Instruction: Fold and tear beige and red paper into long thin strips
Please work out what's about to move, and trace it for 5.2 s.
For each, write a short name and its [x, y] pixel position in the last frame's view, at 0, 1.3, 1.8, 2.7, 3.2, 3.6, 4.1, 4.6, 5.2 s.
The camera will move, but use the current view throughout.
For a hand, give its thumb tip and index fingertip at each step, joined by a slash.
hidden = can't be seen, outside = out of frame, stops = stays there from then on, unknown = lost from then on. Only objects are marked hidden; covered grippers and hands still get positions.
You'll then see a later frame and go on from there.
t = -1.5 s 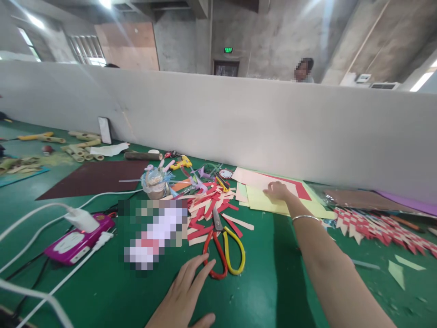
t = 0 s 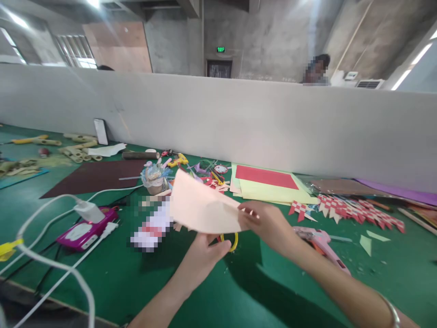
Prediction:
beige paper sheet: [205, 208] [218, 304] [231, 307] [241, 311] [233, 309] [225, 275] [225, 276] [226, 277] [225, 265]
scissors with red and yellow handles: [229, 241] [229, 241] [229, 241] [215, 233] [232, 217] [251, 197] [260, 180] [258, 189] [259, 190]
left hand: [228, 238]/[217, 213] [228, 276]/[219, 272] [236, 285]/[238, 274] [237, 285]/[243, 261] [229, 284]/[251, 264] [233, 249]/[241, 235] [235, 229]/[235, 212] [233, 309]/[248, 252] [238, 302]/[240, 289]

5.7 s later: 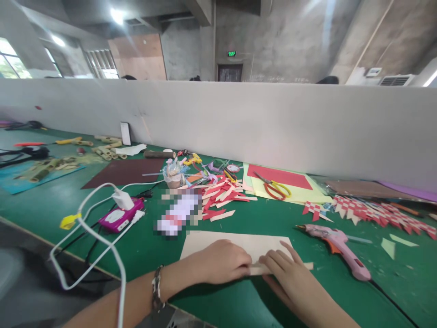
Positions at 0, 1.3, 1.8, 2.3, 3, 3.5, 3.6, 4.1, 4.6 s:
beige paper sheet: [238, 253] [266, 270] [266, 249] [254, 252] [256, 253] [253, 249] [253, 248] [247, 253] [269, 262]
left hand: [250, 273]/[243, 275] [219, 246]/[214, 251] [199, 237]/[207, 236] [218, 257]/[220, 253] [173, 207]/[187, 204] [238, 274]/[238, 262] [238, 273]/[236, 266] [247, 291]/[244, 288] [262, 235]/[266, 229]
right hand: [268, 269]/[259, 268] [326, 275]/[318, 280] [377, 294]/[350, 276] [289, 282]/[280, 265] [268, 274]/[261, 278] [269, 261]/[265, 268] [269, 260]/[265, 266] [289, 252]/[278, 252] [283, 215]/[280, 218]

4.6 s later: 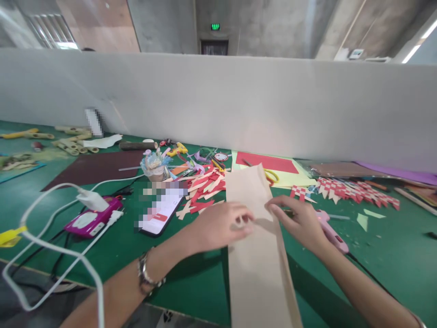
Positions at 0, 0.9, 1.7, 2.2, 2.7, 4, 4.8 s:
beige paper sheet: [258, 251] [254, 241] [256, 238] [254, 240] [252, 241] [254, 241] [251, 239]
left hand: [250, 228]/[255, 221] [251, 172]/[245, 182] [254, 173]/[250, 181] [253, 173]/[248, 181] [253, 173]/[247, 183] [247, 167]/[240, 177] [243, 165]/[236, 174]
right hand: [272, 204]/[268, 208] [251, 173]/[258, 183] [255, 172]/[261, 181] [256, 170]/[266, 184] [254, 172]/[262, 184] unknown

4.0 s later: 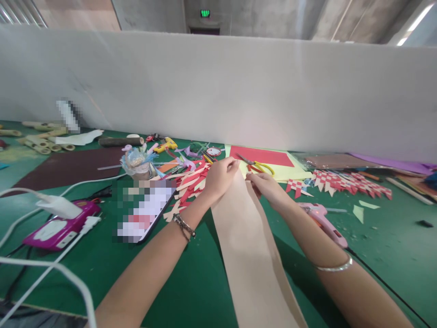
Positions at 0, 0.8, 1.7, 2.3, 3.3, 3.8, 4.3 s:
beige paper sheet: [249, 246] [245, 243] [238, 244] [238, 242] [238, 232] [240, 201] [236, 222]
long thin beige paper strip: hidden hidden [263, 248] [265, 250] [267, 232] [265, 184] [258, 209]
left hand: [239, 162]/[232, 173] [236, 160]/[228, 170] [228, 156]/[219, 166] [226, 154]/[219, 165] [215, 142]/[212, 153] [219, 167]/[232, 172] [224, 184]/[224, 181]

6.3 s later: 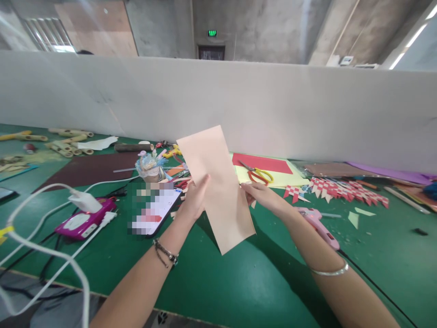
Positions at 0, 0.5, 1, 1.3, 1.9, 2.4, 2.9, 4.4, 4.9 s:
beige paper sheet: [218, 190] [212, 184] [214, 186] [209, 181] [216, 202] [224, 199] [233, 199] [216, 185] [214, 185]
long thin beige paper strip: [247, 197] [246, 191] [245, 196] [244, 193] [243, 193] [246, 181] [252, 171] hidden [253, 189]
left hand: [210, 174]/[210, 172] [204, 171]/[204, 168] [205, 172]/[206, 171] [201, 171]/[202, 168] [188, 183]/[190, 191] [213, 192]/[212, 192] [225, 201]/[220, 203] [202, 178]/[209, 170] [200, 177]/[206, 168]
right hand: [239, 183]/[242, 199] [239, 188]/[247, 203] [239, 186]/[244, 201] [239, 189]/[246, 202] [239, 185]/[241, 199] [243, 181]/[240, 193] [249, 178]/[249, 183] unknown

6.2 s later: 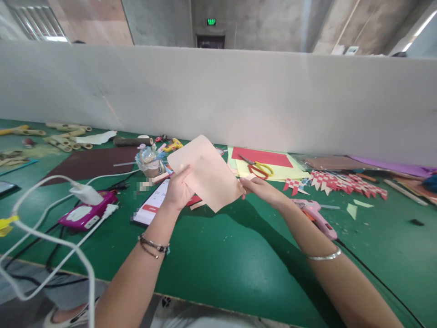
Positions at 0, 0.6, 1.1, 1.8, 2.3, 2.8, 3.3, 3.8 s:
beige paper sheet: [206, 173] [204, 171] [202, 169] [233, 219] [229, 253] [239, 238] [242, 242] [242, 240]
long thin beige paper strip: [247, 180] [252, 178] [254, 179] [259, 146] [259, 156] [255, 161] stops
left hand: [192, 166]/[198, 156] [185, 163]/[192, 153] [182, 162]/[189, 152] [226, 212]/[234, 190] [242, 242]/[250, 226] [246, 230]/[255, 212] [237, 268]/[241, 238] [220, 250]/[219, 255]
right hand: [239, 177]/[241, 195] [242, 178]/[246, 191] [250, 174]/[250, 187] [257, 142]/[254, 138] [259, 152]/[259, 151] [255, 279]/[240, 240] [251, 270]/[243, 245] unknown

